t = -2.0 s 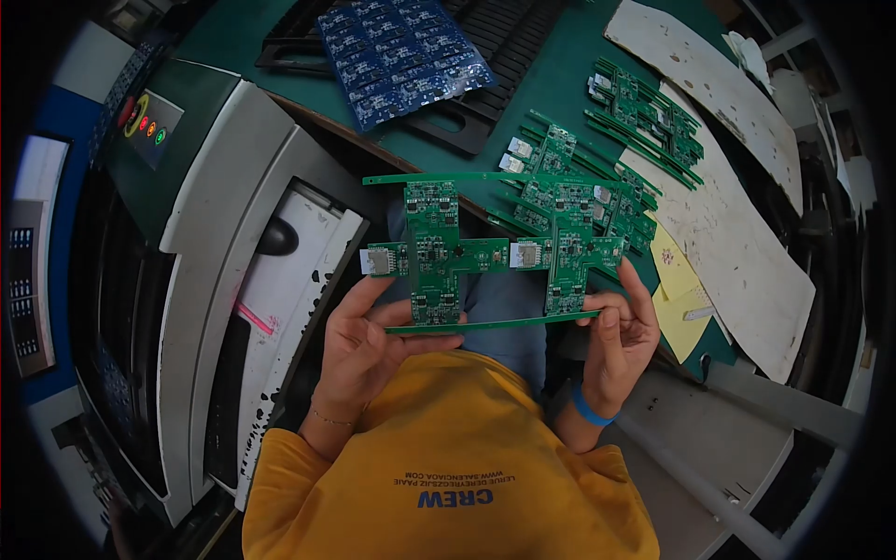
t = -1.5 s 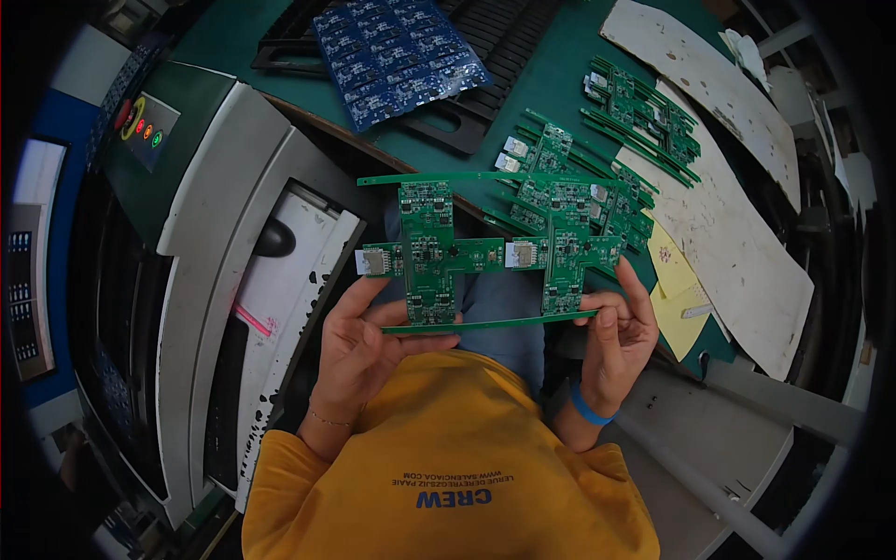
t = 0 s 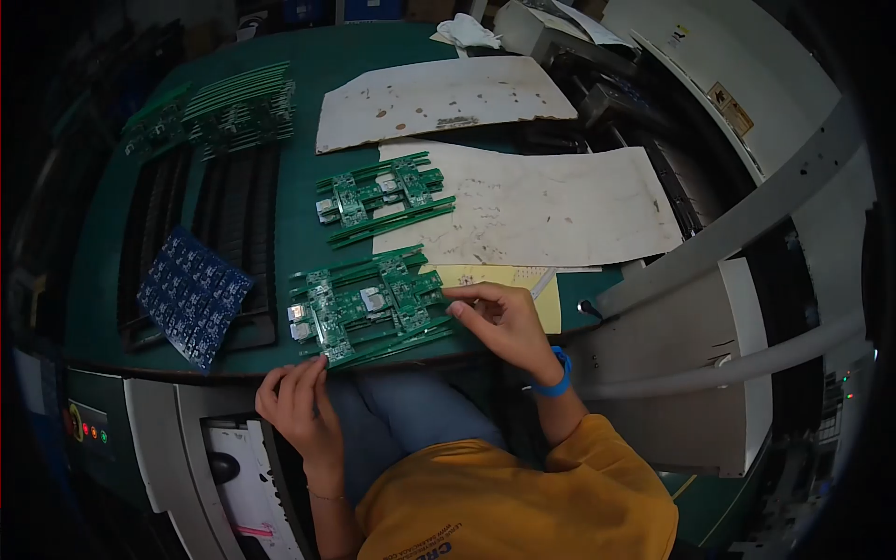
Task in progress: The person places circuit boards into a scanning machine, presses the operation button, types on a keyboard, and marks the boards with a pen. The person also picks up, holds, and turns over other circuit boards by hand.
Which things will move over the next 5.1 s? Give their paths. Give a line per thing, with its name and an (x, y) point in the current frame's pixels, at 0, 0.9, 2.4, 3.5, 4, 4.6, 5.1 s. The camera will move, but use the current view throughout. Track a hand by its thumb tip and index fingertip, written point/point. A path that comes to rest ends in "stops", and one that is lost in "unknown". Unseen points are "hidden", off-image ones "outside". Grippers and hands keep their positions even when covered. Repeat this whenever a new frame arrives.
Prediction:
blue circuit board panel: (193, 295) (177, 303) hidden hidden hidden hidden hidden
left hand: (320, 373)/(321, 361) (231, 555)/(212, 550) unknown
right hand: (459, 307)/(452, 285) (225, 299)/(241, 255) unknown

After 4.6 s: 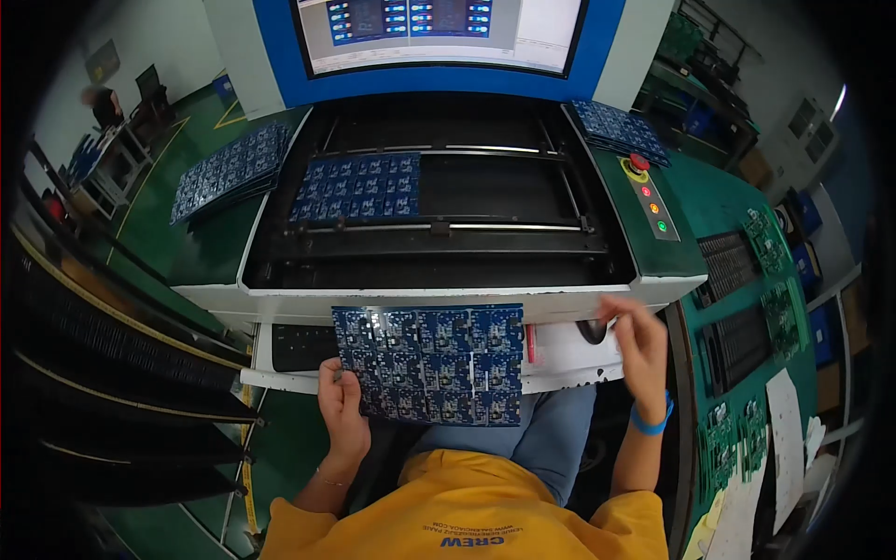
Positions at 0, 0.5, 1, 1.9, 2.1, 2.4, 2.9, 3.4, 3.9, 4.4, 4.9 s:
blue circuit board panel: (430, 364) (482, 406) (492, 411) (490, 406) (492, 406) (493, 405) (496, 403) (471, 405) (481, 405) (539, 409) (529, 420)
pink marker pen: (531, 343) (531, 343) (531, 343) (531, 343) (531, 343) (531, 343) (531, 343) (531, 343) (567, 353) (641, 418) (587, 440)
left hand: (347, 373)/(348, 363) (335, 396)/(316, 383) (311, 397)/(286, 386) unknown
right hand: (611, 325)/(607, 297) (543, 425)/(552, 401) (549, 430)/(558, 409) (545, 425)/(552, 404) (546, 424)/(552, 404) (547, 424)/(553, 403) (549, 424)/(554, 402) (533, 392)/(524, 376) (575, 365)/(582, 366) (662, 416)/(640, 408) (566, 413)/(576, 419)

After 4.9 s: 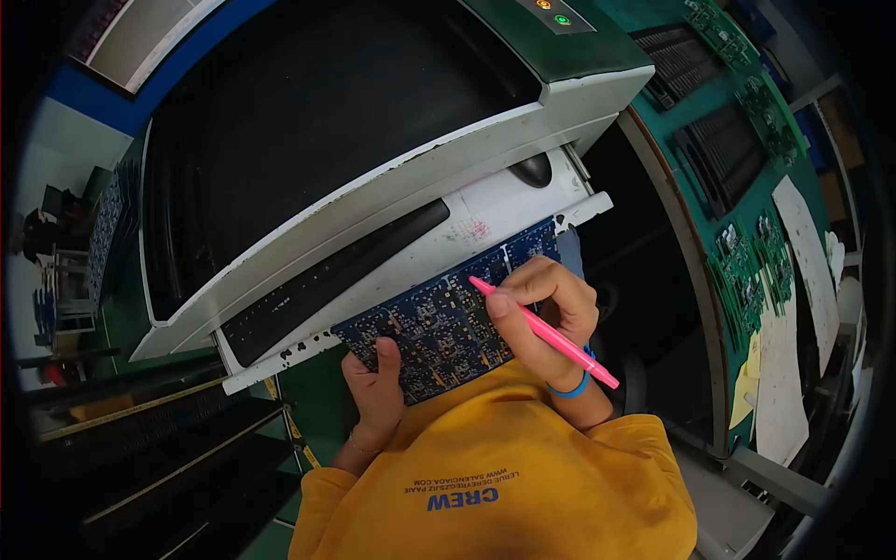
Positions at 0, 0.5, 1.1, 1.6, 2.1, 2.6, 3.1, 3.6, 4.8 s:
blue circuit board panel: (445, 322) (439, 325) (417, 319) (348, 275) (75, 245) (89, 242) (78, 252) hidden hidden
pink marker pen: (543, 332) (539, 330) (610, 286) (561, 294) (587, 283) (585, 273) (482, 228) (464, 221) (464, 221)
left hand: (378, 337)/(391, 329) (379, 347)/(398, 347) (308, 402)/(361, 309) (348, 363)/(365, 369) (76, 283)/(90, 274) (79, 278)/(96, 272) (120, 330)/(155, 336) (366, 295)/(408, 313) (666, 306)/(662, 318)
right hand: (492, 297)/(513, 300) (492, 280)/(517, 295) (543, 258)/(582, 261) (485, 250)/(531, 265) (543, 260)/(555, 260) (554, 237)/(545, 244) (473, 239)/(462, 208) (604, 272)/(597, 243) (838, 351)/(840, 350)

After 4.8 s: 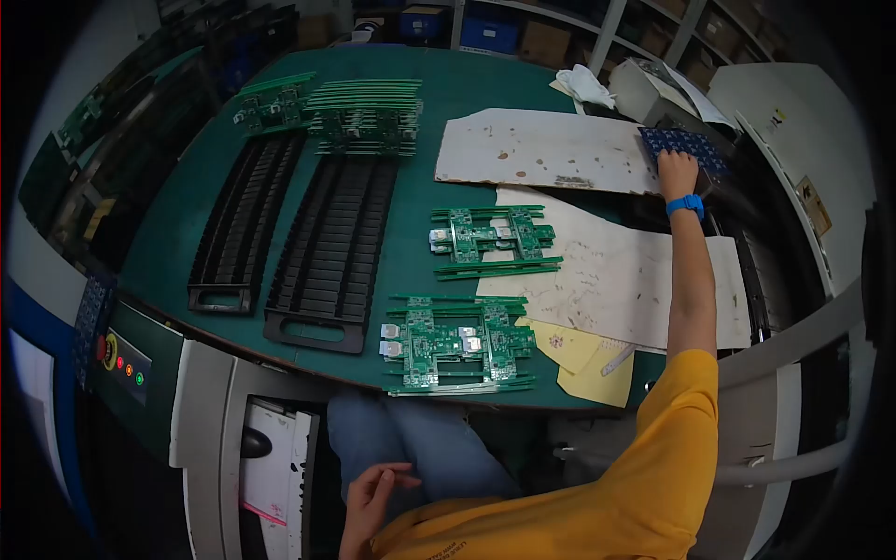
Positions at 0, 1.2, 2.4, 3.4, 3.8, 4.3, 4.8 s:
green circuit board panel: (459, 343) (459, 343) (435, 417) (423, 430) (424, 431) (436, 425) (438, 426)
blue circuit board panel: (683, 154) (266, 270) (279, 276) stops
left hand: (390, 470)/(407, 466) (347, 542)/(365, 534) (368, 489)/(352, 434) (351, 475)/(346, 440) (352, 482)/(340, 440) (364, 496)/(345, 451) (365, 502)/(344, 455)
right hand: (667, 159)/(668, 155) (333, 259)/(286, 262) (461, 464)/(412, 391) (494, 430)/(518, 394) (500, 423)/(518, 394) (500, 408)/(514, 379) (501, 408)/(512, 379)

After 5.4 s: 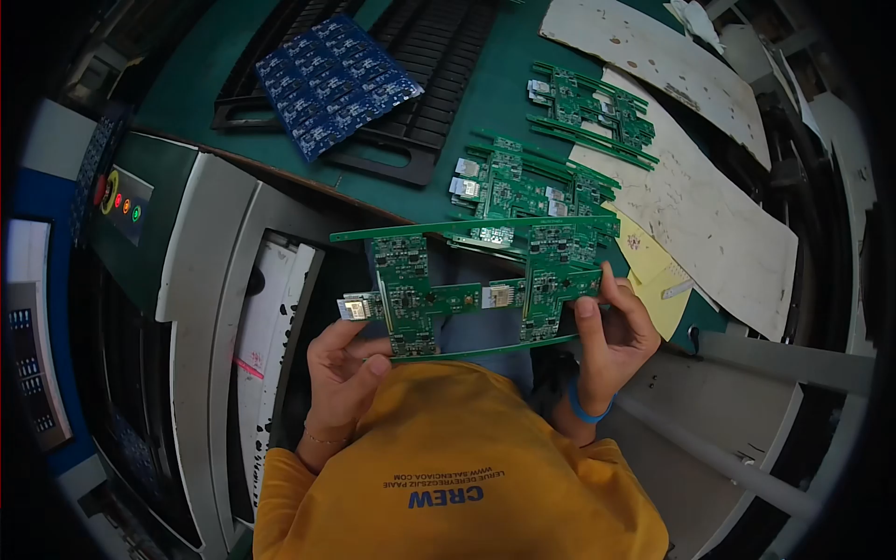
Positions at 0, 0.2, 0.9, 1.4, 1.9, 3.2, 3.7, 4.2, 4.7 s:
left hand: (384, 361)/(379, 305) (381, 354)/(375, 295) (382, 348)/(377, 292) (383, 360)/(374, 301) (380, 364)/(371, 303) (381, 356)/(372, 298) (402, 372)/(395, 311) (400, 372)/(390, 312) (390, 357)/(381, 299)

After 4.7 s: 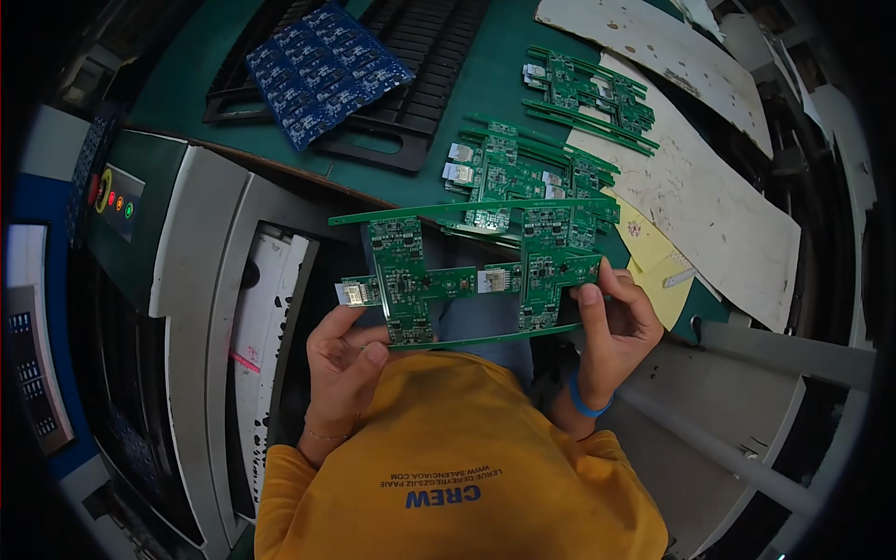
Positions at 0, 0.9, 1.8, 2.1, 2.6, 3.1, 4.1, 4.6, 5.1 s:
green circuit board panel: (475, 280) (471, 280) (476, 277) (476, 278) (470, 278) (465, 279) (469, 273) (462, 272) (458, 272)

